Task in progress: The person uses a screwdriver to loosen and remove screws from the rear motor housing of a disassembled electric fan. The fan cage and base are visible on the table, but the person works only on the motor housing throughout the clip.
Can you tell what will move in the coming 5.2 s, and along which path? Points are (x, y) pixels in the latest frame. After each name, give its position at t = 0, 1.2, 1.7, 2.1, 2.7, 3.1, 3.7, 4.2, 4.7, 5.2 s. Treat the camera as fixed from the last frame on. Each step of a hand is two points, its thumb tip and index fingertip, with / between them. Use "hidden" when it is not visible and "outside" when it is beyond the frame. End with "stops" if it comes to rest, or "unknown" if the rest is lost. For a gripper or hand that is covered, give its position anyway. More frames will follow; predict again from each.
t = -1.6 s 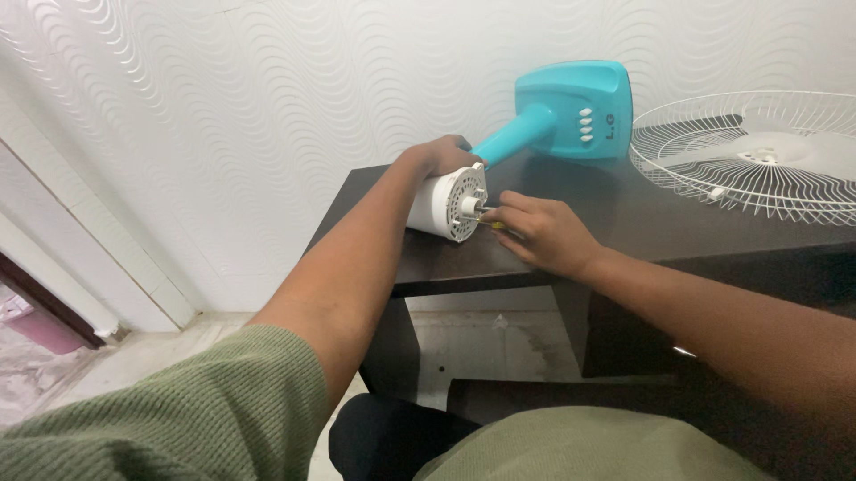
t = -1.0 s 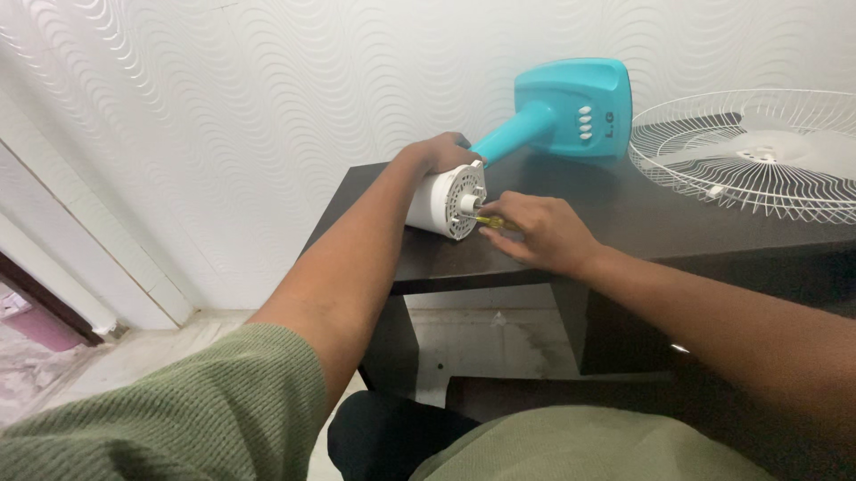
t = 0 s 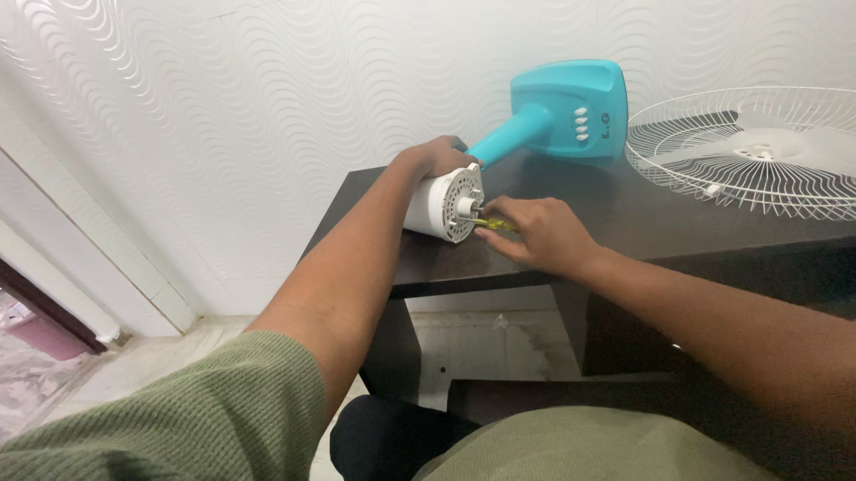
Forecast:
left hand: (478, 169)/(462, 151) (476, 168)/(461, 151) (462, 127)/(450, 128) (466, 214)/(442, 165) (455, 228)/(441, 167) stops

